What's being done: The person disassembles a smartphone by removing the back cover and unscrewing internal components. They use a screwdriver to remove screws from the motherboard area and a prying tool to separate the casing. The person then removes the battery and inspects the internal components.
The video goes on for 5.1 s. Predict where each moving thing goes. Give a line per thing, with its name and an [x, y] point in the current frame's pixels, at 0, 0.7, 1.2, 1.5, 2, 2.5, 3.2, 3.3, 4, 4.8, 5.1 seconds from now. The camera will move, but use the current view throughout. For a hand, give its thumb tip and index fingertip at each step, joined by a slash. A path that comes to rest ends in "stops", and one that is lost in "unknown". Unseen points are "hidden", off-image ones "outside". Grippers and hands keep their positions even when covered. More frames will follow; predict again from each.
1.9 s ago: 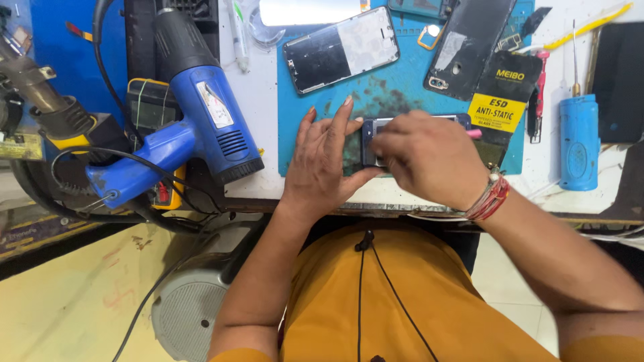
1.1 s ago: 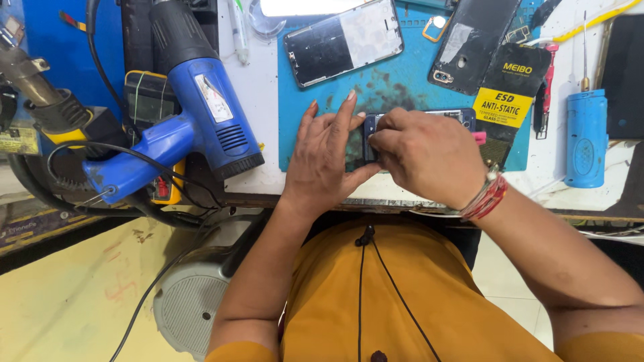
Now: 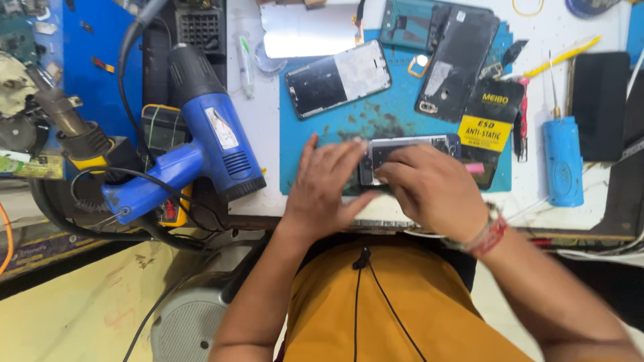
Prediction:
blue opened smartphone chassis: [409, 160] [405, 156] [380, 150] [384, 148] [386, 144] stops
pink utility knife: [463, 169] [467, 185] [442, 152] [447, 131] [417, 163] [422, 165] hidden hidden hidden hidden hidden
left hand: [375, 196]/[362, 143] [377, 185]/[370, 136] [372, 179]/[355, 169] [373, 174]/[365, 160] [373, 171]/[365, 156] stops
right hand: [393, 185]/[382, 173] [446, 174]/[446, 162] [422, 141]/[424, 133] [425, 119]/[429, 112] [395, 145]/[395, 136] [398, 141]/[400, 139] [402, 142]/[401, 134] [402, 144]/[399, 132] [395, 147]/[393, 139] [413, 122]/[414, 120] [434, 102]/[430, 100]

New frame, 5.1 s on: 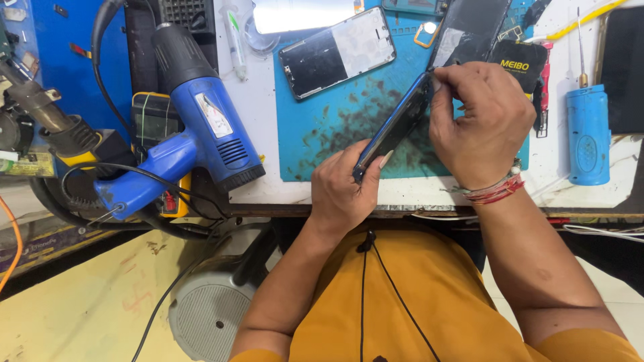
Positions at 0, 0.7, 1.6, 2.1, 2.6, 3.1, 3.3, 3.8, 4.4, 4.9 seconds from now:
blue opened smartphone chassis: [394, 126] [398, 125] [384, 168] [388, 161] [391, 161] [393, 163] [391, 160] [389, 168] [388, 174] [389, 177]
pink utility knife: hidden [453, 185] [464, 169] [471, 159] [455, 191] [484, 159] [457, 195] [459, 159] [480, 180] [496, 190]
left hand: [384, 158]/[374, 143] [384, 167]/[376, 142] [366, 173]/[401, 110] [317, 138]/[383, 107] [316, 144]/[386, 112] [321, 151]/[382, 110] [313, 150]/[383, 106] [316, 154]/[390, 117] [315, 173]/[389, 125] [324, 195]/[385, 127]
right hand: [446, 83]/[442, 81] [383, 198]/[362, 180] [412, 158]/[410, 134] [381, 131]/[385, 122] [371, 186]/[359, 168] [394, 149]/[382, 138] [370, 189]/[358, 175] [383, 197]/[366, 185] [383, 177]/[377, 168] [393, 153]/[397, 148]

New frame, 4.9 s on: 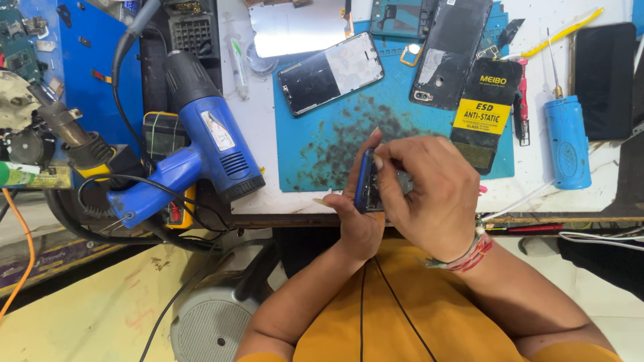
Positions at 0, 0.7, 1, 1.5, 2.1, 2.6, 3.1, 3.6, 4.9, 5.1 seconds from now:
blue opened smartphone chassis: [382, 183] [391, 182] [376, 177] [387, 157] [386, 156] [387, 155] [389, 154] [390, 150] [392, 155] [399, 180]
pink utility knife: [478, 188] [491, 188] [448, 166] [472, 165] [504, 164] [503, 173] [476, 196] [456, 212] hidden hidden
left hand: [321, 201]/[377, 137] [359, 198]/[366, 147] [354, 177]/[356, 157] [376, 180]/[374, 159] [377, 180]/[374, 158] [380, 180]/[374, 157] [382, 179]/[376, 154] [388, 191]/[374, 157] [389, 189]/[372, 169] [352, 188]/[398, 156]
right hand: [383, 159]/[386, 153] [404, 156]/[409, 155] [425, 153]/[428, 149] [435, 122]/[437, 123] [436, 124]/[437, 125] [421, 134]/[422, 131] [393, 168]/[392, 154] [371, 203]/[365, 187] [418, 148]/[414, 142] [412, 166]/[413, 162]

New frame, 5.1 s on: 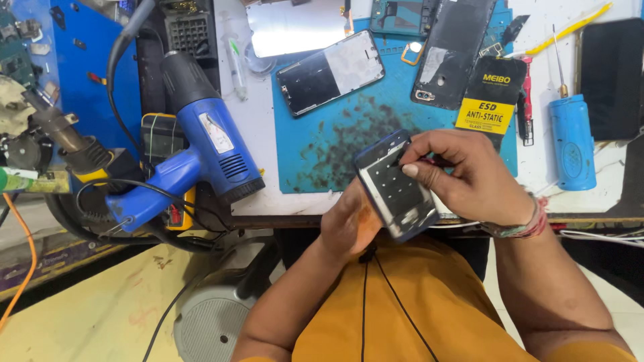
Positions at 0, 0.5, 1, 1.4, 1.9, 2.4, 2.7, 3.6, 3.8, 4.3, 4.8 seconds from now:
blue opened smartphone chassis: [396, 186] [384, 170] [386, 163] [389, 178] [393, 161] [394, 157] stops
pink utility knife: hidden hidden hidden hidden [622, 94] [607, 59] stops
red precision screwdriver: [527, 94] [527, 94] [527, 94] [527, 94] [527, 94] [518, 82] [592, 56] [495, 115] [497, 141] [486, 102] [518, 98]
black and yellow MEIBO screen protector pack: [485, 114] [485, 114] [485, 114] [485, 114] [485, 114] [485, 114] [485, 114] [485, 114] [485, 114] [480, 108] [520, 95]
small black plastic speaker cover: [525, 124] [525, 124] [525, 124] [525, 124] [525, 124] [552, 71] [571, 33] [385, 110] [402, 105] [403, 106] [397, 74]
left hand: [349, 193]/[396, 159] [330, 160]/[385, 137] [343, 170]/[402, 147] [345, 176]/[397, 156] [410, 161]/[408, 145] [376, 192]/[353, 121] [375, 187]/[343, 124] [378, 123]/[371, 120] [389, 89]/[379, 94] [394, 124]/[384, 108] [385, 121]/[375, 91]
right hand: [411, 171]/[411, 166] [399, 135]/[402, 129] [377, 178]/[369, 168] [385, 184]/[369, 167] [559, 80]/[545, 68] [518, 87]/[527, 69] [565, 65]/[572, 53] [511, 113]/[556, 91] [507, 135]/[539, 101] [455, 108]/[483, 81] [515, 98]/[511, 95]

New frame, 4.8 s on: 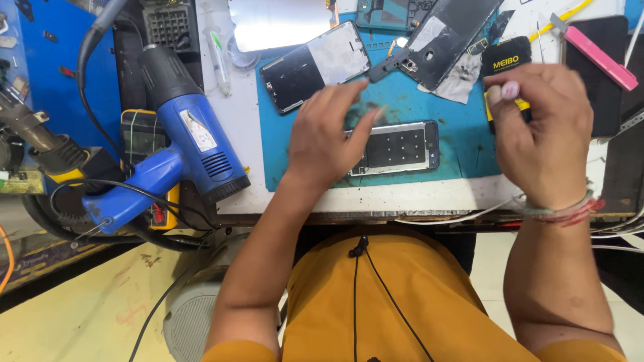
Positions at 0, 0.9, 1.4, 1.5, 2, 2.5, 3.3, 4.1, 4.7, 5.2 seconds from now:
red precision screwdriver: [508, 94] [458, 120] [455, 122] [453, 125] [439, 108] [444, 101] [447, 106] [456, 126] [466, 130] [458, 134]
left hand: [375, 115]/[364, 84] [371, 184]/[347, 121] [372, 185]/[347, 121] [371, 185]/[346, 122] [369, 183]/[346, 120] [371, 183]/[347, 120] [384, 186]/[369, 140] [409, 160]/[405, 145] [408, 159]/[401, 153] [408, 159]/[401, 154]
right hand: [505, 93]/[502, 90] [462, 119]/[487, 106] [456, 118]/[478, 106] [441, 126]/[462, 117] [448, 99]/[446, 89] [445, 102]/[451, 85] [452, 104]/[459, 85] [467, 126]/[501, 97] [470, 135]/[501, 117] [460, 135]/[489, 118]

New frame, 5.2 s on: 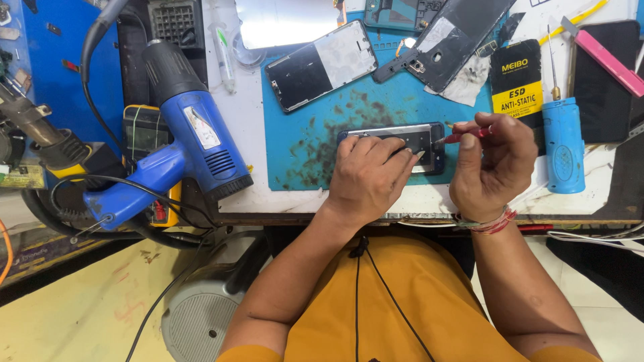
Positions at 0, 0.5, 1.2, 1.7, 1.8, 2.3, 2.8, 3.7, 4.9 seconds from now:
red precision screwdriver: [469, 135] [469, 138] [452, 141] [447, 144] [454, 137] [449, 133] [454, 132] [459, 123] [452, 149]
right hand: [468, 136]/[498, 120] [463, 136]/[494, 126] [446, 133]/[457, 126] [440, 148]/[457, 133] [449, 134]/[463, 122] [459, 134]/[461, 123] [464, 132]/[464, 120] [464, 127]/[481, 104] [460, 150]/[471, 142]

